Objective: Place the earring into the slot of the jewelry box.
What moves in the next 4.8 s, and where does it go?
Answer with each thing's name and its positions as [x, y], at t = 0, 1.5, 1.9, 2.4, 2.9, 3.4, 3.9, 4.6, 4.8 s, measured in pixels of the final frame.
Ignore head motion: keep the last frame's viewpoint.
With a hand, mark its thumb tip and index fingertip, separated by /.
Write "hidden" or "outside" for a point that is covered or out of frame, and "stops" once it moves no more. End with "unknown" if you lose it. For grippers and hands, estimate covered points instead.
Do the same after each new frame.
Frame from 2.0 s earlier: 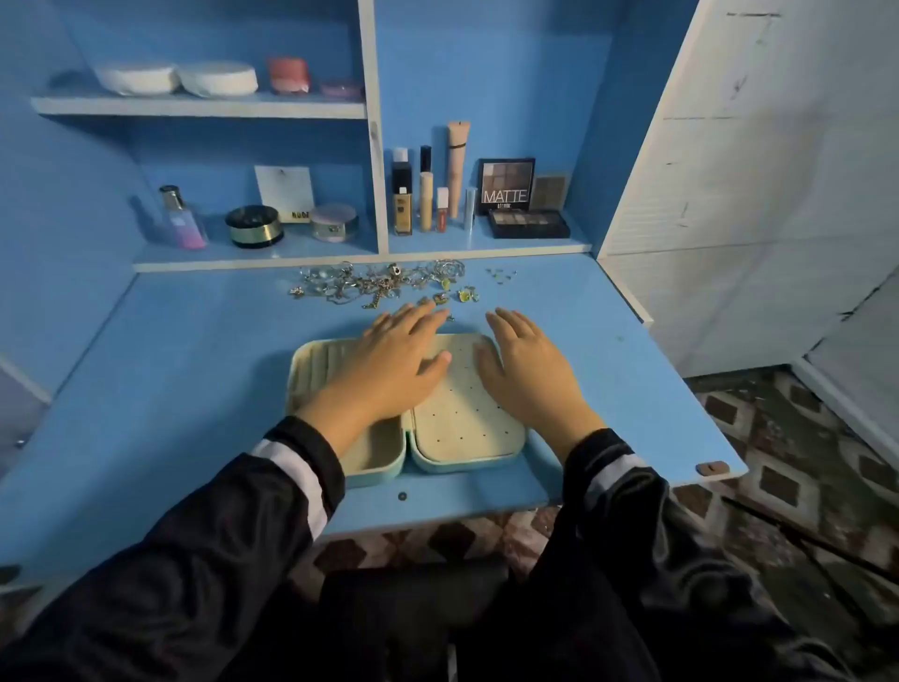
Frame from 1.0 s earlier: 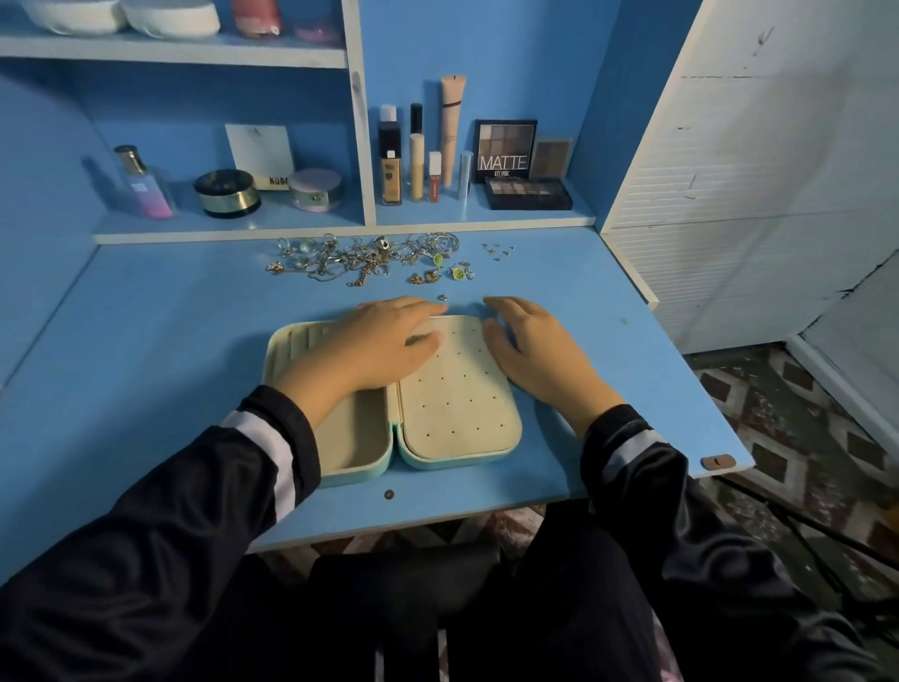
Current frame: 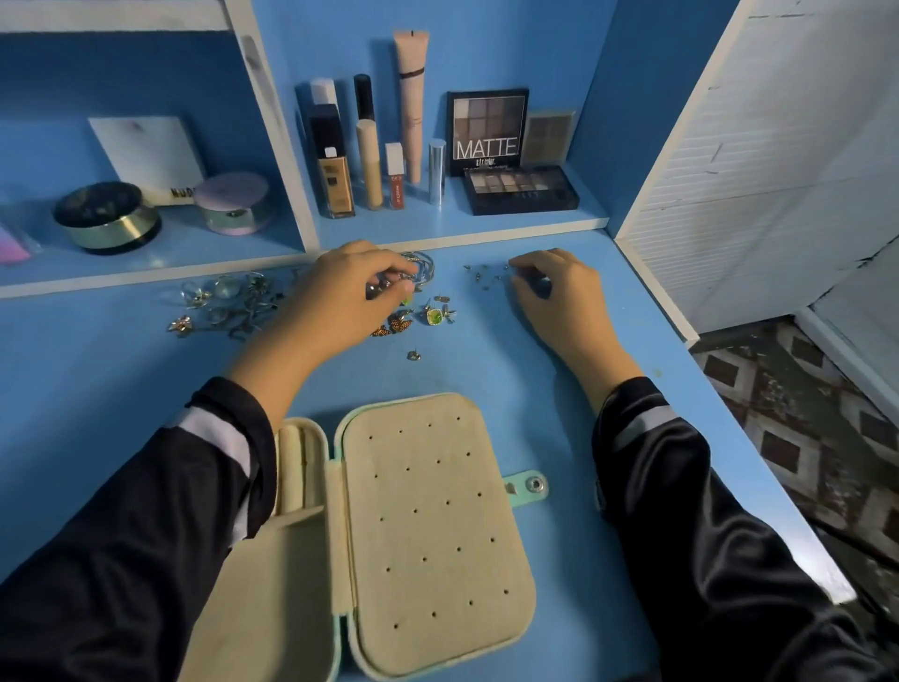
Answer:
perforated cream jewelry box flap: [435, 532] [435, 532] [435, 532] [435, 532] [436, 524] [435, 522] [436, 518] [402, 529] [385, 531]
green gem earring: [407, 297] [406, 301] [401, 375] [426, 412] [429, 411] [436, 404] [438, 389] [383, 379] [362, 379]
tiny clear earring back: hidden [495, 284] [481, 376] [467, 397] hidden hidden hidden [450, 366] [412, 368]
left hand: [406, 283]/[415, 268] [402, 308]/[404, 297] [391, 379]/[397, 369] [418, 410]/[424, 405] [423, 409]/[433, 404] [429, 400]/[442, 397] [431, 385]/[437, 372] [373, 376]/[390, 336] [352, 379]/[363, 339]
right hand: [520, 280]/[515, 266] [503, 289]/[499, 291] [486, 367]/[485, 376] [480, 392]/[475, 401] [483, 387]/[475, 385] [478, 383]/[471, 380] [480, 383]/[469, 374] [465, 363]/[458, 360] [433, 368]/[428, 361]

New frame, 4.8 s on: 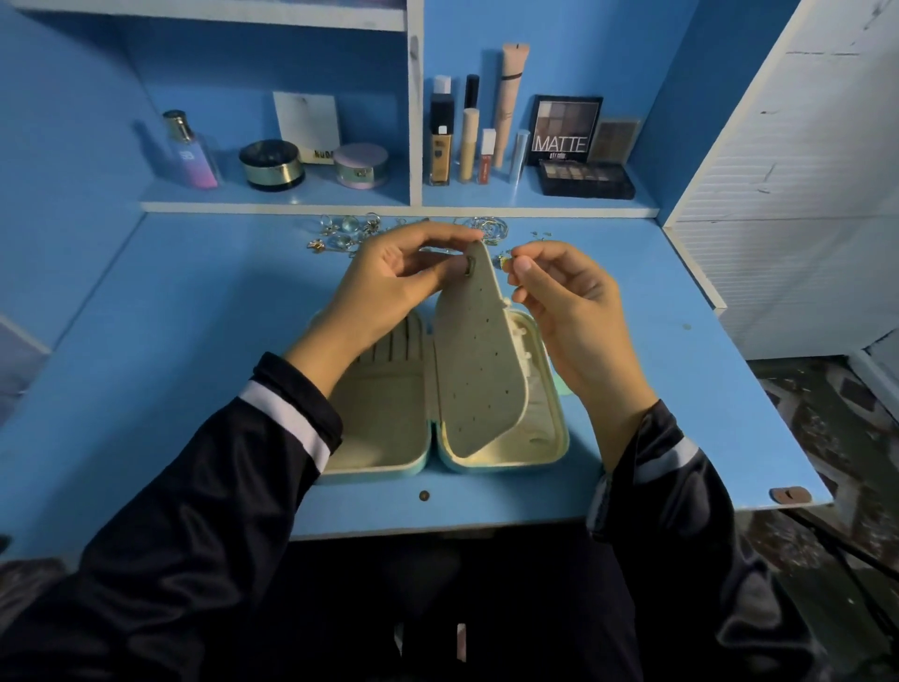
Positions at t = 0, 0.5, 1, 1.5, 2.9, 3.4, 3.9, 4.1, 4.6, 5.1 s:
perforated cream jewelry box flap: [479, 352] [464, 350] [462, 347] [461, 347] [459, 347] [457, 346] [473, 349] [492, 358] [503, 384] [498, 393]
green gem earring: [469, 264] [449, 262] [445, 260] [445, 259] [442, 261] [443, 260] [463, 262] [489, 273] [517, 311] [515, 322]
tiny clear earring back: [504, 262] [469, 258] hidden hidden hidden hidden hidden hidden hidden hidden
left hand: [461, 265]/[477, 232] [445, 259]/[455, 226] [438, 258]/[450, 224] [439, 258]/[447, 227] [436, 261]/[441, 230] [436, 258]/[444, 227] [457, 261]/[461, 225] [478, 277]/[488, 242] [511, 318]/[522, 291] [507, 318]/[517, 307]
right hand: [518, 264]/[516, 257] [472, 266]/[470, 257] [470, 262]/[466, 255] [465, 263]/[458, 255] [459, 263]/[458, 254] [464, 265]/[459, 245] [500, 249]/[490, 223] [516, 266]/[507, 238] [549, 316]/[536, 300] [544, 326]/[532, 314]

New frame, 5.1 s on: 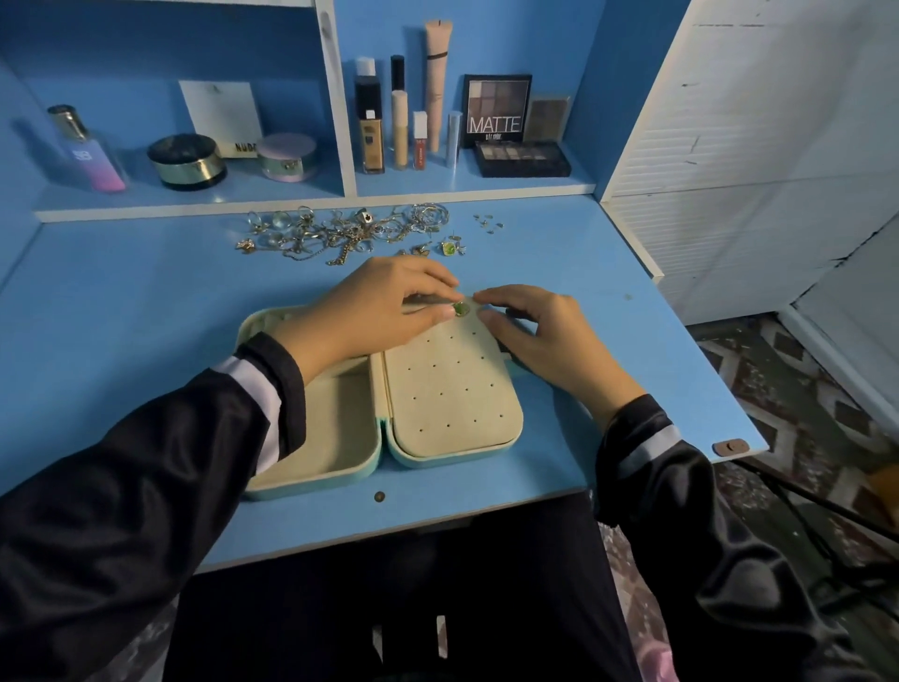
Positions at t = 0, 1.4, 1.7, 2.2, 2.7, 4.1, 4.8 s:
green gem earring: [449, 247] [451, 245] [452, 245] [452, 248] [452, 243] [455, 230] [435, 264]
tiny clear earring back: hidden hidden hidden hidden [493, 234] [499, 224] [490, 282]
left hand: [450, 305]/[461, 293] [445, 248]/[452, 236] [447, 248]/[452, 241] [444, 250]/[453, 244] [443, 243]/[449, 238] [446, 232]/[453, 226] [427, 263]/[441, 253]
right hand: [488, 310]/[476, 299] [502, 233]/[494, 231] [504, 235]/[496, 235] [509, 234]/[500, 234] [502, 235]/[496, 231] [507, 222]/[508, 227] [498, 276]/[496, 284]

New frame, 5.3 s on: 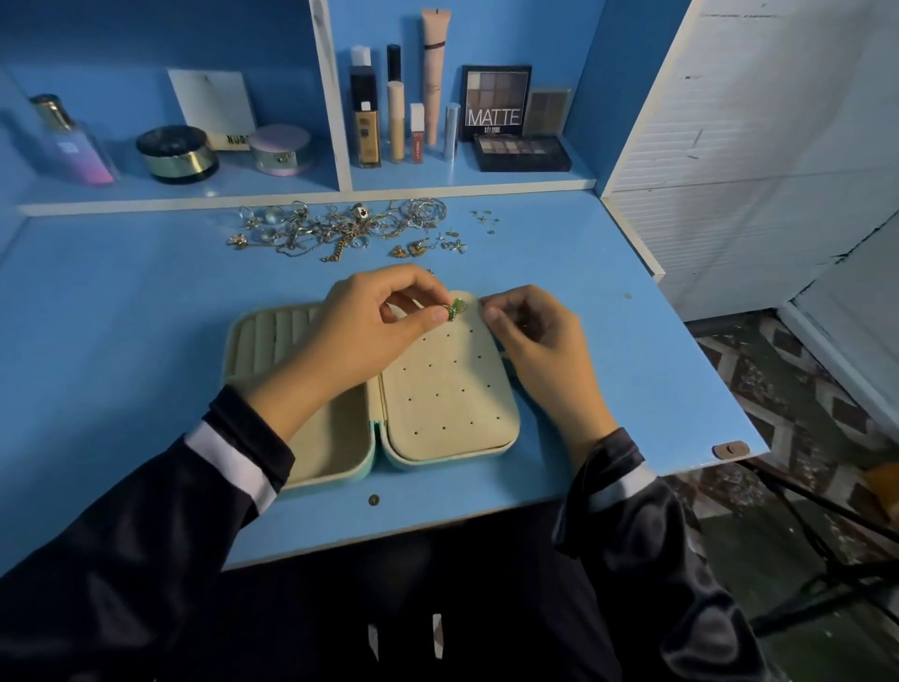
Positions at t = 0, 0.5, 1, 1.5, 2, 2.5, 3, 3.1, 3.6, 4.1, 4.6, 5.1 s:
perforated cream jewelry box flap: [447, 380] [449, 371] [451, 370] [453, 369] [452, 368] [453, 365] [448, 357] [444, 354] [419, 346] [402, 348] [393, 349] [393, 348]
green gem earring: [452, 312] [453, 327] [459, 319] [463, 319] [460, 317] [464, 313] [452, 303] [446, 297] [416, 283] [390, 279] [377, 280] [377, 279]
left hand: [445, 312]/[450, 304] [450, 326]/[462, 314] [455, 314]/[468, 299] [458, 317]/[468, 308] [454, 314]/[464, 303] [451, 306]/[457, 302] [436, 314]/[449, 288] [428, 306]/[440, 283] [411, 282]/[411, 255] [384, 275]/[394, 227] [374, 274]/[378, 232] [370, 274]/[374, 232]
right hand: [490, 310]/[487, 314] [491, 300]/[490, 304] [492, 297]/[490, 301] [494, 297]/[493, 300] [493, 297]/[492, 300] [499, 299]/[493, 301] [489, 293]/[485, 289] [483, 290]/[477, 285] [450, 276]/[442, 276] [427, 276]/[417, 270] [406, 281]/[401, 275] [402, 279]/[394, 271]

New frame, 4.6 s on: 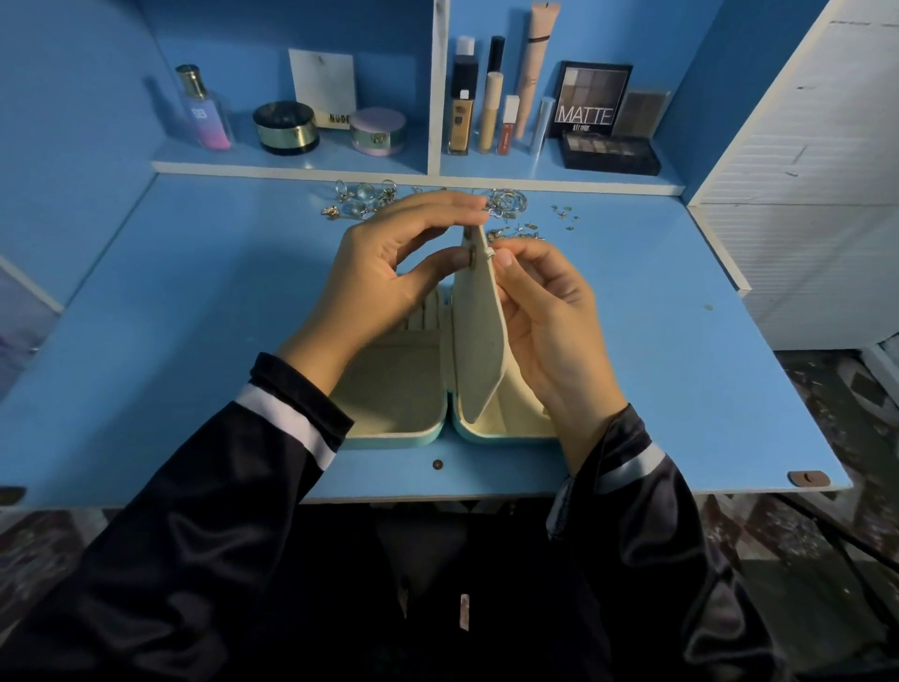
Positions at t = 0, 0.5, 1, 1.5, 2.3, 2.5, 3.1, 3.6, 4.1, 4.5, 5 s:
perforated cream jewelry box flap: [479, 323] [478, 322] [476, 322] [471, 319] [470, 320] [471, 321] [479, 315] [514, 329] [521, 357] stops
green gem earring: [471, 256] [470, 256] [467, 255] [461, 254] [459, 254] [459, 254] [473, 256] [521, 271] [541, 312] [536, 321] [536, 321]
left hand: [468, 250]/[479, 210] [464, 250]/[475, 210] [465, 248]/[471, 209] [461, 245]/[463, 207] [460, 243]/[460, 202] [461, 244]/[460, 205] [467, 251]/[462, 189] [513, 266]/[514, 217] [535, 302]/[538, 266] [531, 291]/[535, 282] [533, 226]/[537, 221]
right hand: [496, 261]/[492, 255] [493, 259]/[485, 251] [485, 256]/[480, 247] [482, 254]/[479, 245] [479, 254]/[476, 245] [479, 253]/[473, 246] [500, 239]/[494, 210] [553, 257]/[544, 225] [571, 311]/[559, 289] [569, 311]/[555, 297] [586, 239]/[587, 235]

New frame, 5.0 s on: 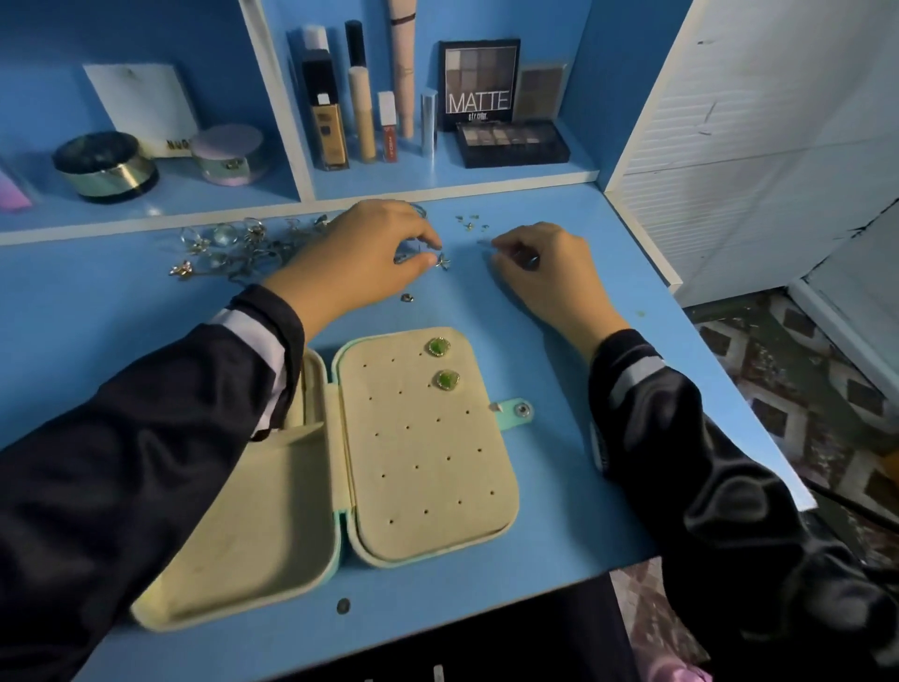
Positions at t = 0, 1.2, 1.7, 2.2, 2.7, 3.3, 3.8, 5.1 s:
small silver earring: [442, 262] [453, 238] [449, 229] [453, 231] [436, 224] [416, 298] [434, 404] [452, 407]
tiny clear earring back: hidden hidden hidden [487, 226] [490, 225] [487, 312] [488, 398] hidden
left hand: [431, 252]/[436, 244] [445, 230]/[445, 230] [440, 229]/[451, 219] [442, 228]/[442, 223] [429, 220]/[429, 215] [410, 300]/[414, 285] [427, 396]/[429, 395] [443, 394]/[452, 391]
right hand: [497, 255]/[499, 249] [505, 223]/[484, 224] [505, 226]/[489, 224] [497, 230]/[487, 226] [503, 226]/[495, 227] [498, 302]/[489, 313] [498, 402]/[488, 410] [487, 384]/[479, 386]

